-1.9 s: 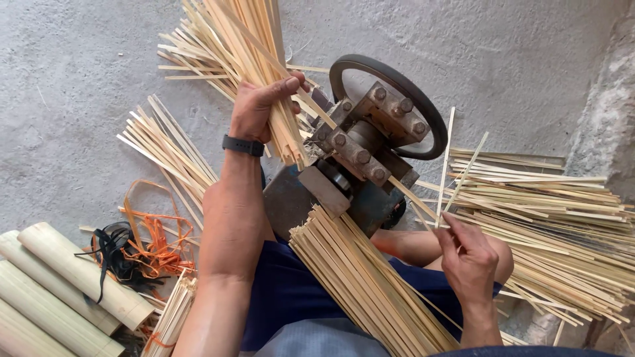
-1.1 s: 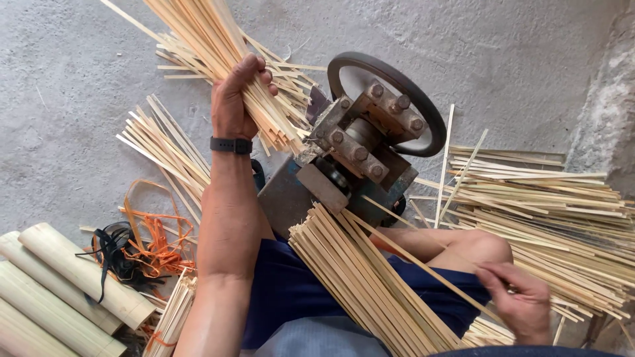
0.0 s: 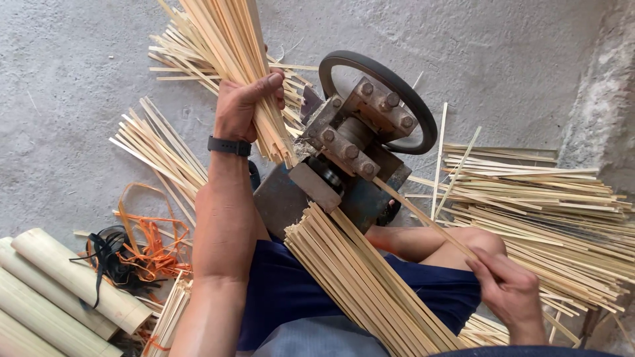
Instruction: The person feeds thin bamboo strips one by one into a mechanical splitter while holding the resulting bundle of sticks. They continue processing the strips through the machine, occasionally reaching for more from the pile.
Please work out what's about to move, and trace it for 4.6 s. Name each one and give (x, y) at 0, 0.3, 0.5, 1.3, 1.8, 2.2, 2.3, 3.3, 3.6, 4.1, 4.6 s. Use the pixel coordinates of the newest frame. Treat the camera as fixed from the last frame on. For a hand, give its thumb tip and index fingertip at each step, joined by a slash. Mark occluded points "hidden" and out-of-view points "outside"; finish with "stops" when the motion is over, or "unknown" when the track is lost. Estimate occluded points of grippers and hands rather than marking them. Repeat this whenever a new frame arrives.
thick bundle of split bamboo sticks: (244, 64) (253, 63) (256, 66) (224, 62) (247, 65) (251, 67) (245, 63) (248, 67) (193, 76) (113, 167) (164, 176)
thin bamboo strip: (451, 240) (425, 208) (411, 201) (192, 63) hidden hidden hidden hidden hidden hidden hidden
thin bamboo strip: hidden hidden hidden (438, 259) (388, 177) (273, 67) (264, 66) hidden hidden hidden hidden
thin bamboo strip: hidden hidden hidden (410, 266) (410, 266) (415, 263) (427, 249) (279, 82) hidden hidden hidden
left hand: (277, 76)/(268, 49) (284, 82)/(280, 65) (285, 81)/(284, 66) (242, 62)/(238, 39) (276, 77)/(269, 55) (275, 71)/(276, 56) (269, 70)/(262, 45) (269, 69)/(272, 59) (189, 71)/(190, 65) (168, 201)/(157, 196) (168, 201)/(166, 199)
right hand: (472, 260)/(477, 248) (447, 234)/(452, 220) (438, 231)/(442, 219) (444, 267)/(446, 255) (430, 220)/(436, 206) (421, 274)/(422, 268) (445, 269)/(445, 258) (398, 279)/(397, 274) (399, 280)/(398, 272) (384, 271)/(385, 262) (393, 266)/(394, 258)

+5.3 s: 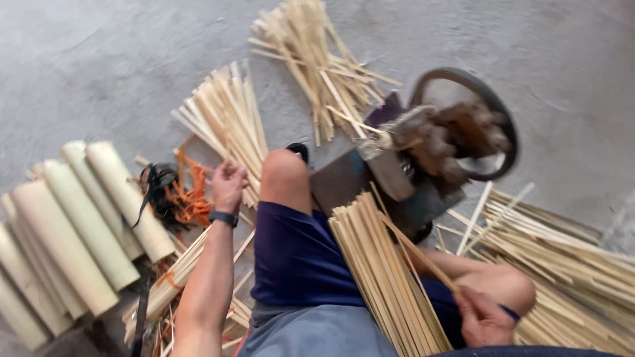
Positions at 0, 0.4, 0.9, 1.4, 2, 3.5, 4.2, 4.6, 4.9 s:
small bundle of split bamboo sticks: hidden hidden hidden hidden (395, 71) (396, 73) (378, 67) (398, 75) (386, 71)
thin bamboo strip: (442, 276) (480, 240) (392, 67) (370, 53) hidden hidden hidden hidden hidden
thin bamboo strip: (405, 253) (405, 253) (424, 285) (485, 266) (396, 100) hidden hidden hidden hidden
thin bamboo strip: hidden hidden hidden hidden hidden hidden (489, 260) (452, 197) (388, 69)
left hand: (242, 165)/(232, 157) (351, 133)/(349, 119) (408, 83)/(413, 79) (376, 74)/(382, 73) (410, 85)/(412, 90) (410, 82)/(410, 91) (387, 77)/(390, 86) (415, 91)/(410, 99) (399, 75)/(405, 84)
right hand: (461, 296)/(465, 287) (497, 275)/(501, 265) (440, 289)/(440, 286) (506, 300)/(513, 293) (444, 292)/(444, 285) (453, 286)/(457, 277) (502, 285)/(510, 278) (491, 274)/(496, 264) (443, 297)/(443, 292)

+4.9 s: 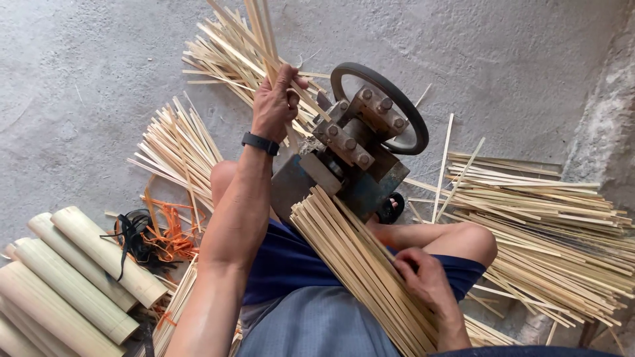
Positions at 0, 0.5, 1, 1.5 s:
small bundle of split bamboo sticks: (272, 67) (260, 66) (280, 67) (248, 68)
thin bamboo strip: (392, 259) (418, 208) (304, 93) hidden
thin bamboo strip: hidden (388, 259) (388, 259) (436, 225)
left hand: (284, 67)/(296, 74) (271, 69)/(282, 77) (297, 72)/(304, 85) (254, 62)/(270, 67)
right hand: (397, 259)/(398, 255) (435, 231)/(439, 223) (399, 240)/(401, 235) (445, 242)/(449, 232)

